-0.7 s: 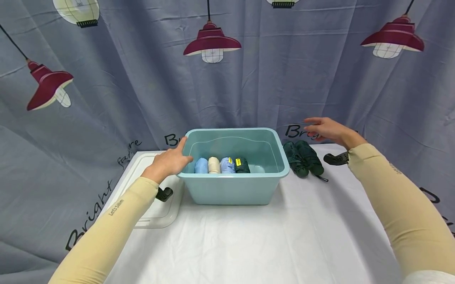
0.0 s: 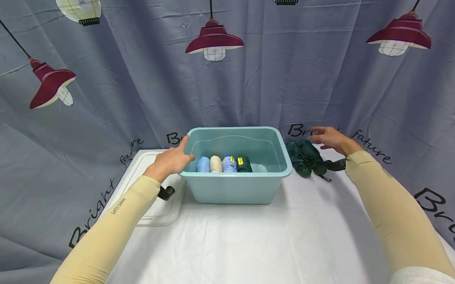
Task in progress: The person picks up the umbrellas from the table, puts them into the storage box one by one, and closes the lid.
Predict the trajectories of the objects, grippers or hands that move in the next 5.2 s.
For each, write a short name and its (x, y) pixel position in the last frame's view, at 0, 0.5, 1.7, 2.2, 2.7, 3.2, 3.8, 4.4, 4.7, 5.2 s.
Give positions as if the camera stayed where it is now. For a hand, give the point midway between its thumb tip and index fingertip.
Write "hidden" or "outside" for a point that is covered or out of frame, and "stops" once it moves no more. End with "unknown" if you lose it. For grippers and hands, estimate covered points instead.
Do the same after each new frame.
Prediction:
dark green folded umbrella: (312, 157) (312, 157) (312, 157) (313, 158) (314, 158) (318, 156) (320, 144) (315, 139) (312, 136) (298, 134)
right hand: (315, 133) (316, 138) (316, 147) (317, 148) (318, 149) (324, 146) (325, 133) (317, 127) (314, 123) (299, 121)

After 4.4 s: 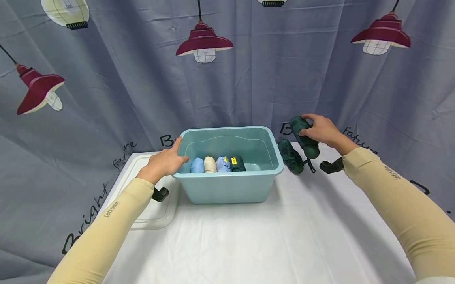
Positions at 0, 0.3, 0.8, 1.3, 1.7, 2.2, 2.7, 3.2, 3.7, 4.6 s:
dark green folded umbrella: (304, 136) (301, 134) (288, 132) (274, 133) (263, 138) (258, 145) (255, 151) (253, 155) (249, 161) (249, 164)
right hand: (306, 125) (303, 122) (288, 120) (274, 121) (262, 127) (256, 137) (255, 149) (253, 153) (249, 157) (250, 162)

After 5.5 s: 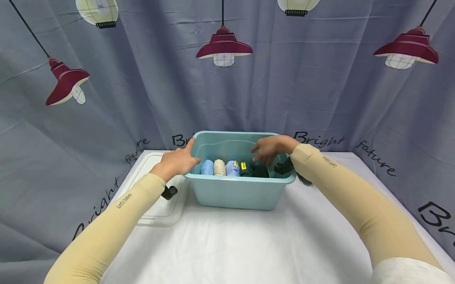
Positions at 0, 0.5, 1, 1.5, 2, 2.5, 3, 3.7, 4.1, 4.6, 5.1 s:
dark green folded umbrella: (304, 177) (304, 177) (304, 177) (304, 177) (304, 177) (304, 177) (304, 177) (304, 177) (315, 164) (309, 163) (300, 162)
right hand: (257, 156) (261, 143) (277, 134) (294, 129) (306, 130) (312, 137) (310, 146) (308, 154) (308, 156) (305, 157) (305, 158)

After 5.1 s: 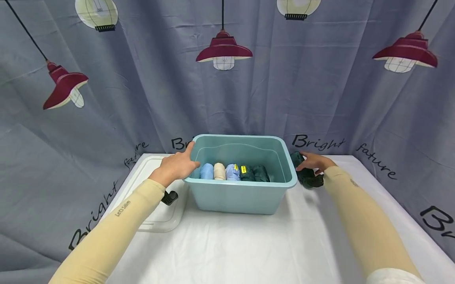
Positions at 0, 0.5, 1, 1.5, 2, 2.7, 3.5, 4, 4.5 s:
dark green folded umbrella: (303, 169) (303, 169) (302, 170) (303, 159) (304, 151) (295, 143) (273, 148) (260, 153) (253, 162)
right hand: (305, 161) (305, 161) (307, 161) (309, 150) (310, 141) (300, 131) (277, 136) (262, 143) (253, 153)

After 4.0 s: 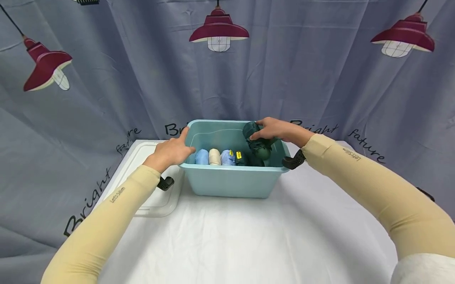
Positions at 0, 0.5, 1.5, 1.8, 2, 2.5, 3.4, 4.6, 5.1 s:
dark green folded umbrella: (257, 140) (249, 149) (242, 154) (238, 155) stops
right hand: (258, 130) (249, 140) (242, 153) (242, 155) (244, 158) (244, 148) (256, 139) (281, 137) (284, 138)

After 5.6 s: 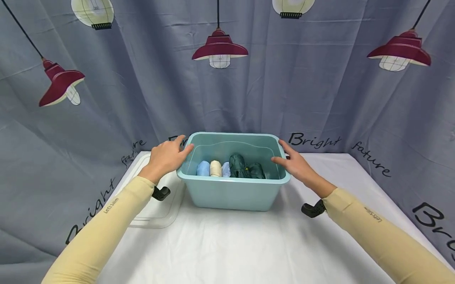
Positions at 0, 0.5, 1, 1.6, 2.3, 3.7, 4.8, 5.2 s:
white box lid with gray handle: (151, 189) (151, 189) (151, 189) (154, 187) (155, 187) (154, 159) (175, 145) (190, 151)
left hand: (194, 142) (174, 153) (166, 176) (163, 178) (160, 181) (159, 151) (181, 133) (197, 139)

